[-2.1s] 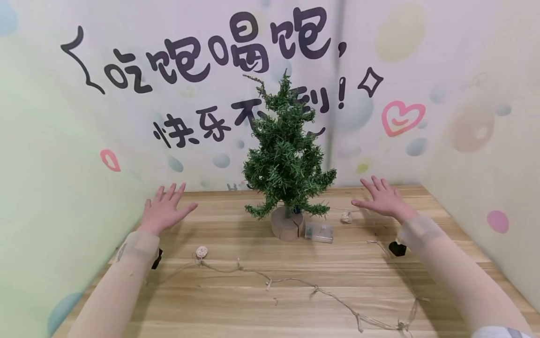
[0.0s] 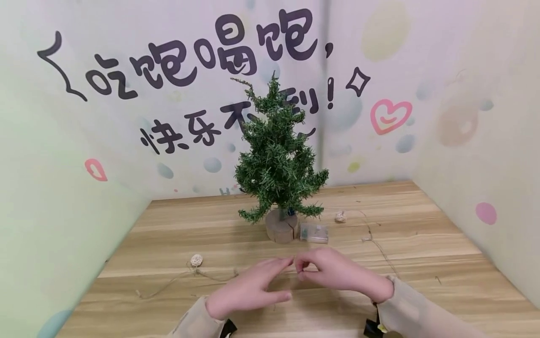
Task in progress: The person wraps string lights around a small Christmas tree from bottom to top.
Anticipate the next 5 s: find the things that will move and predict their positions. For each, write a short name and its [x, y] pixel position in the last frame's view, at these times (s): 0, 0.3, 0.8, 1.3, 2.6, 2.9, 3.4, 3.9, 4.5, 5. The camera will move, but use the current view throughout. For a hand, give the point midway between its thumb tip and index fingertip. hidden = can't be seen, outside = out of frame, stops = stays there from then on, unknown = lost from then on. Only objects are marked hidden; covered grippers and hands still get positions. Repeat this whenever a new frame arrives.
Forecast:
string lights with white woven balls: [296, 274] [287, 260] [271, 239] [268, 238] [286, 259] [273, 261] [248, 212] [244, 178] [259, 169] [276, 168]
left hand: [292, 273] [290, 261] [242, 232] [204, 221] [272, 260] [253, 279] [184, 216] [123, 169] [143, 174] [187, 178]
right hand: [298, 275] [287, 263] [292, 257] [304, 249] [299, 256] [287, 250] [281, 218] [279, 190] [290, 174] [307, 172]

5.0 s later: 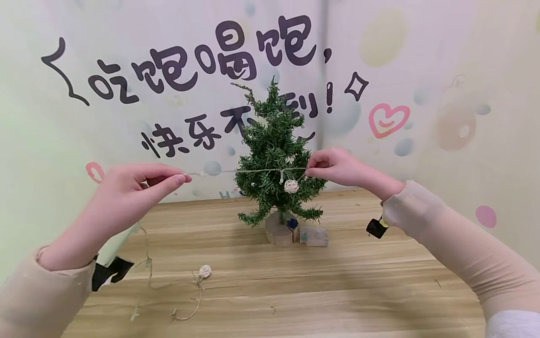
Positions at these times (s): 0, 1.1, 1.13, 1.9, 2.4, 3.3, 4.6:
string lights with white woven balls: [274, 170] [274, 168] [274, 168] [272, 180] [269, 167] [269, 119] [276, 118]
left hand: [186, 180] [210, 170] [210, 169] [229, 168] [237, 145] [253, 133] [192, 169]
right hand: [306, 175] [319, 174] [319, 175] [315, 196] [320, 165] [280, 119] [324, 95]

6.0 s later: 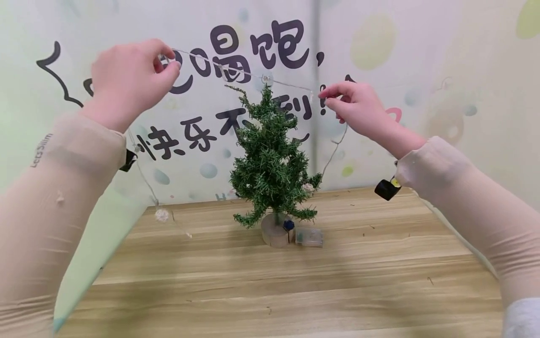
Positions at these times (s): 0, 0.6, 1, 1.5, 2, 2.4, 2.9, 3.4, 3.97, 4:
string lights with white woven balls: [267, 80] [267, 77] [264, 73] [255, 72] [257, 72] [258, 85] [259, 105] [242, 127] [236, 143] [236, 143]
left hand: [171, 61] [185, 58] [178, 54] [162, 51] [174, 55] [186, 70] [195, 101] [196, 131] [191, 150] [191, 151]
right hand: [321, 99] [319, 99] [320, 98] [315, 99] [320, 101] [323, 107] [325, 121] [320, 134] [313, 145] [313, 146]

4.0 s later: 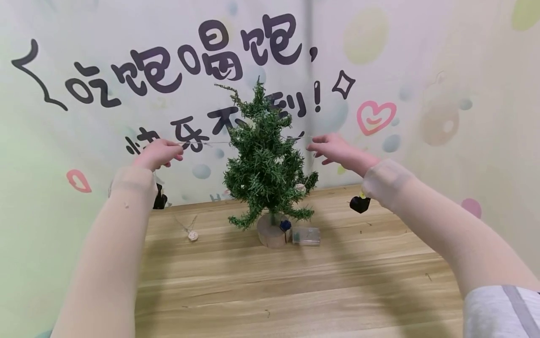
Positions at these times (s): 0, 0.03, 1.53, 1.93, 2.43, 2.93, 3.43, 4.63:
string lights with white woven balls: [229, 143] [229, 143] [219, 164] [220, 165] [218, 166] [215, 180] [216, 196] [220, 193]
left hand: [183, 151] [182, 152] [144, 157] [134, 162] [114, 163] [128, 180] [184, 216] [215, 219]
right hand: [308, 143] [308, 144] [297, 147] [300, 151] [308, 147] [300, 161] [260, 203] [234, 189]

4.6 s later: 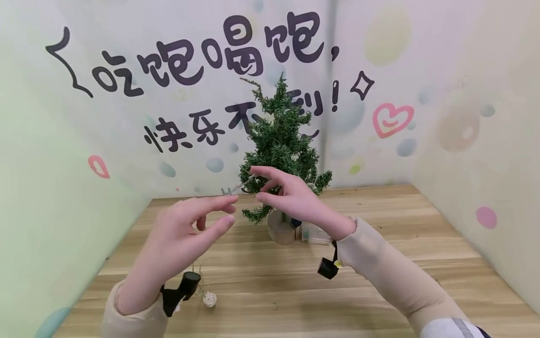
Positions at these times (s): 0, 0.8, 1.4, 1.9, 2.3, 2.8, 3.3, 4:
string lights with white woven balls: [240, 185] [246, 177] [258, 192] [264, 210] [264, 207] [268, 207] [260, 212] [265, 211]
left hand: [236, 210] [228, 206] [241, 211] [252, 197] [254, 188] [251, 184] [241, 214] [254, 210]
right hand: [253, 182] [256, 176] [269, 189] [271, 198] [269, 202] [272, 200] [276, 205] [279, 209]

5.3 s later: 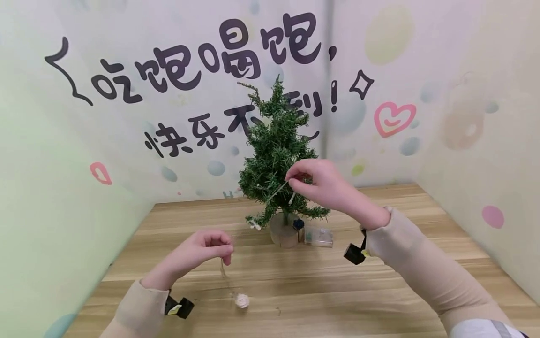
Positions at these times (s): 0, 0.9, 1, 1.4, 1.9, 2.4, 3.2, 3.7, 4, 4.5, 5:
string lights with white woven balls: [277, 192] [270, 210] [269, 208] [263, 201] [266, 194] [272, 163] [280, 162] [285, 148] [286, 133] [297, 124] [303, 122]
left hand: [232, 251] [211, 214] [218, 208] [242, 196] [248, 194] [227, 191] [185, 187] [158, 122] [178, 97] [192, 77] [212, 51]
right hand: [287, 182] [293, 214] [291, 220] [275, 222] [273, 206] [290, 161] [305, 153] [304, 150] [309, 147] [313, 148] [319, 151]

